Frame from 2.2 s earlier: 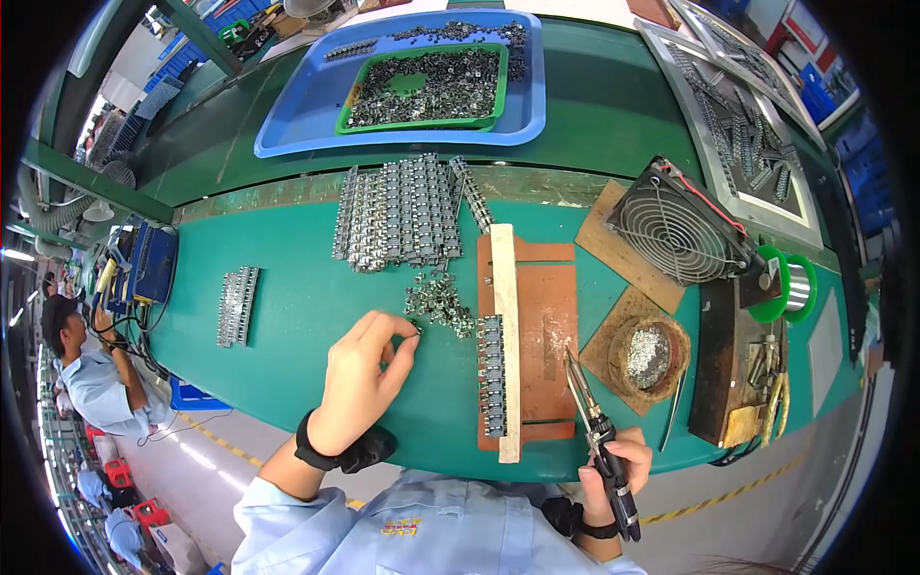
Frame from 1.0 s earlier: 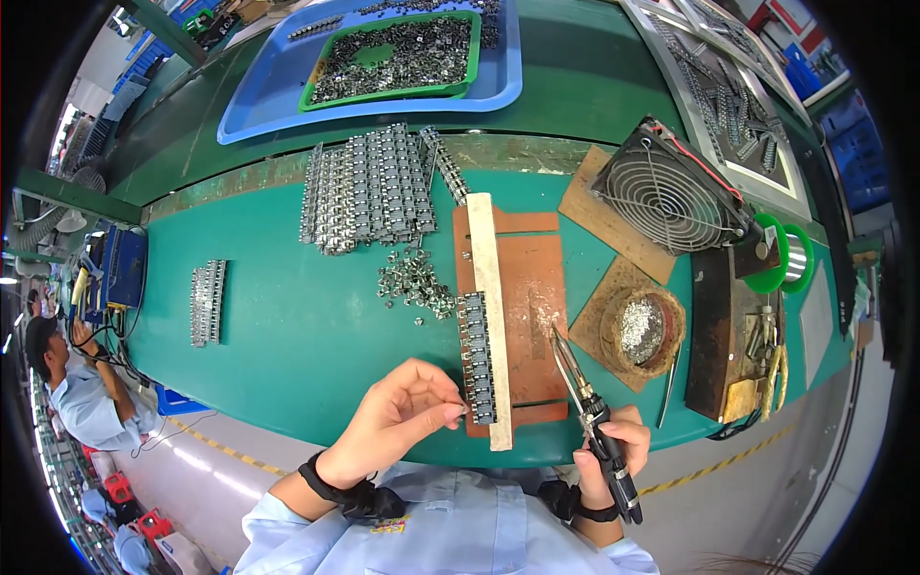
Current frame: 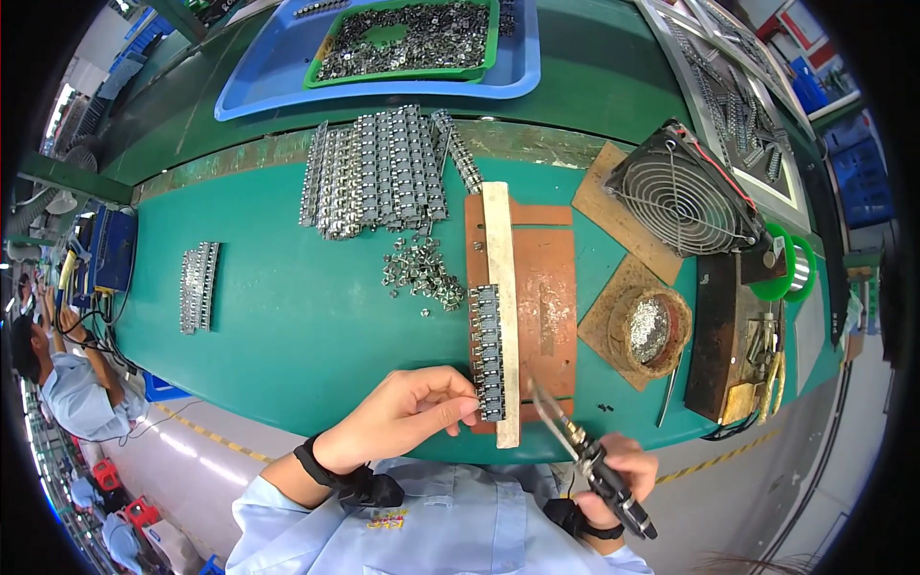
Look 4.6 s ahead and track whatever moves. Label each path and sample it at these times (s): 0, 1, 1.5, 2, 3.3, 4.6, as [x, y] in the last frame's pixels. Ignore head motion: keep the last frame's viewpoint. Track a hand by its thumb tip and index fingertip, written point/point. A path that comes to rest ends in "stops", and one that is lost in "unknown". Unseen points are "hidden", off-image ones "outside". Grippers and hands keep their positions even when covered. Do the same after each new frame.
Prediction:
black soldering iron: [592, 460] [563, 478] [567, 480] [565, 479] [593, 415] [595, 417]
right hand: [574, 493]/[617, 457] [541, 509]/[579, 474] [546, 512]/[585, 477] [543, 510]/[579, 477] [575, 452]/[607, 415] [574, 449]/[605, 412]

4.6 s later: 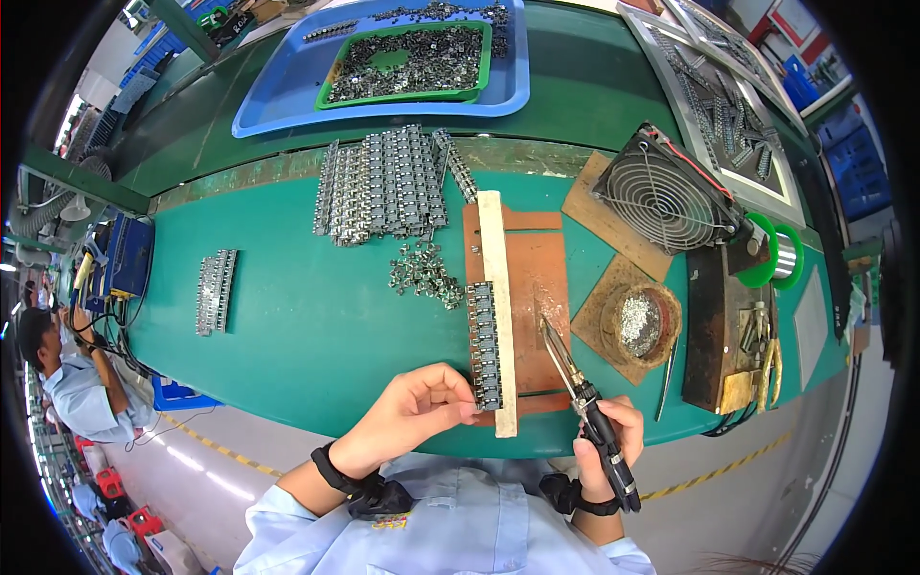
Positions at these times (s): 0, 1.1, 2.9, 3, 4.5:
black soldering iron: [592, 410] [593, 449] [563, 484] [563, 484] [614, 406]
gray circuit board strip: [483, 346] [483, 346] [483, 346] [483, 346] [502, 345]
right hand: [573, 441]/[602, 404] [580, 484]/[607, 445] [550, 510]/[571, 476] [550, 510]/[571, 476] [587, 430]/[627, 403]

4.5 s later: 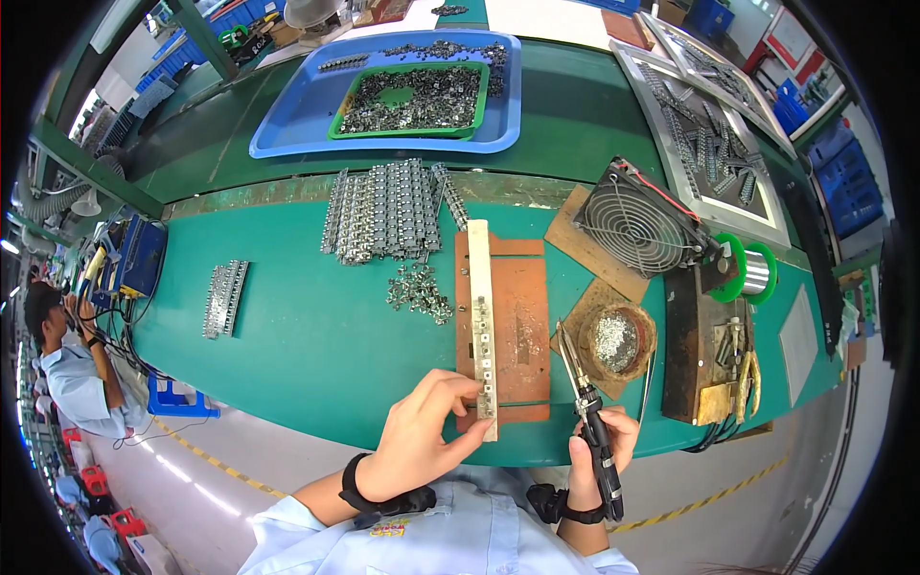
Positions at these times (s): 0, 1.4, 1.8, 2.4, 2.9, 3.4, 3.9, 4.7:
gray circuit board strip: [484, 356] [482, 340] [485, 343] [482, 340] [475, 351] [471, 356] stops
left hand: [481, 422]/[476, 390] [489, 398]/[471, 360] [490, 406]/[476, 369] [490, 389]/[471, 350] [479, 418]/[468, 379] [473, 404]/[461, 385] [461, 363]/[457, 363] [475, 366]/[467, 366]

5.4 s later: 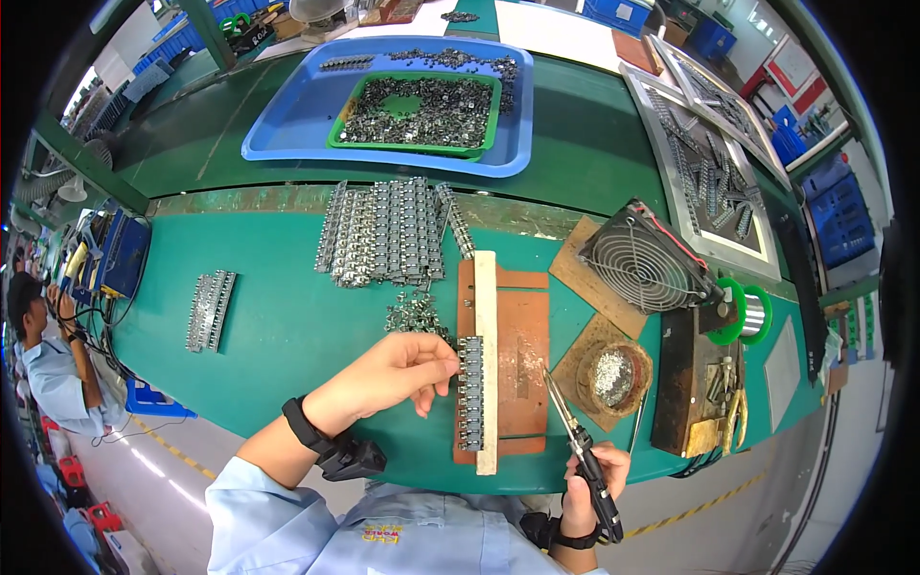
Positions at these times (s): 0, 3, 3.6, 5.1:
black soldering iron: [585, 454] [565, 445] [574, 430] [582, 458]
gray circuit board strip: [470, 392] [452, 376] [453, 387] [476, 407]
left hand: [454, 363]/[454, 375] [460, 369]/[463, 380] [460, 374]/[460, 384] [477, 417]/[464, 402]
right hand: [567, 479]/[597, 450] [547, 483]/[582, 448] [566, 470]/[595, 432] [573, 488]/[596, 458]

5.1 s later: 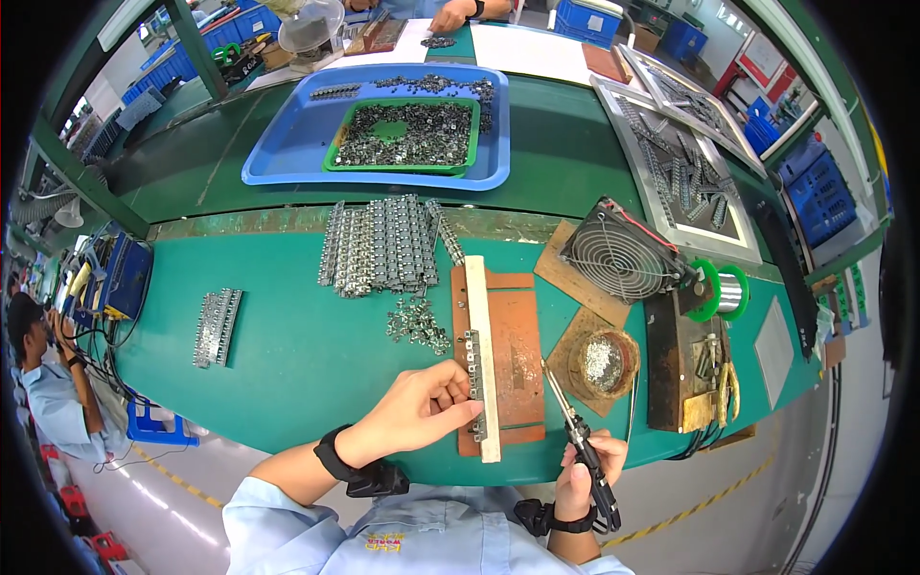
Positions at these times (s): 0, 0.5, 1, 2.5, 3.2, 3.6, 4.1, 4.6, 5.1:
black soldering iron: [581, 440] [585, 439] [581, 439] [579, 445] [565, 450] [561, 446] [564, 452] [568, 442] [562, 431]
gray circuit board strip: [474, 385] [413, 347] hidden [228, 328] stops
left hand: [477, 408]/[463, 396] [407, 374]/[398, 367] [267, 306]/[254, 296] [394, 521]/[395, 510] [395, 526]/[399, 514] [387, 511]/[390, 522] [378, 458]/[373, 456] [385, 498]/[385, 496] [398, 346]/[395, 335]
right hand: [576, 469]/[595, 440] [583, 466]/[598, 436] [585, 462]/[594, 436] [575, 472]/[590, 436] [551, 466]/[574, 439] [546, 463]/[568, 439] [552, 468]/[569, 442] [554, 465]/[577, 438] [544, 462]/[574, 433]

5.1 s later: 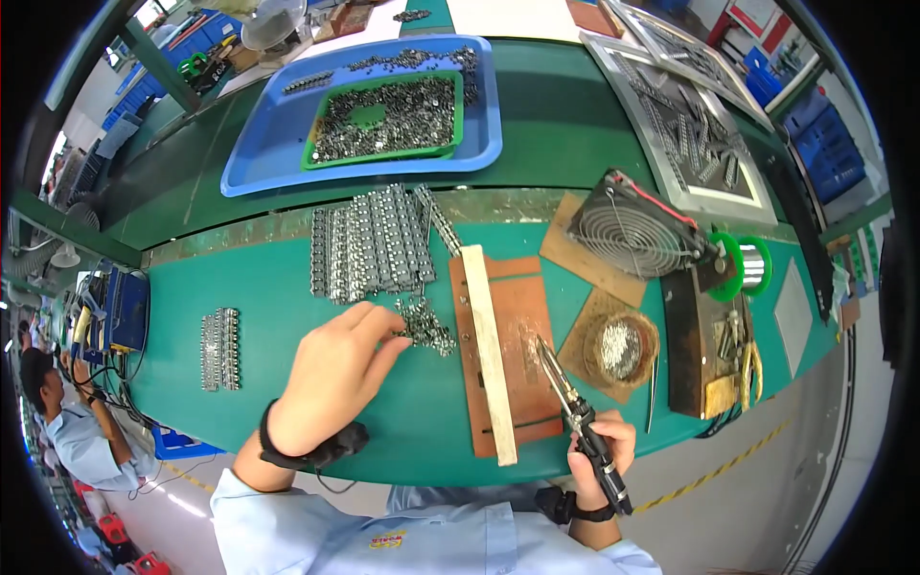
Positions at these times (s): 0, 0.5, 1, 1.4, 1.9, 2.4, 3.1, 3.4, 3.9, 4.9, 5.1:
gray circuit board strip: hidden [353, 242] [380, 269] [473, 378] [483, 377] stops
small metal component: hidden hidden hidden hidden hidden hidden hidden hidden [397, 317] [459, 362] [455, 350]
left hand: [403, 353]/[399, 341] [366, 265]/[350, 251] [385, 298]/[387, 283] [479, 396]/[478, 403] [488, 394]/[494, 398] [484, 399]/[489, 402] [477, 407]/[455, 372] [491, 414]/[485, 351] [398, 336]/[395, 315] [450, 372]/[449, 362] [445, 359]/[452, 351]
right hand: [565, 456]/[595, 424] [587, 446]/[606, 414] [588, 442]/[607, 413] [586, 440]/[606, 411] [583, 443]/[604, 412] [580, 447]/[602, 415] [582, 449]/[604, 418] [580, 450]/[602, 419] [588, 445]/[608, 410] stops

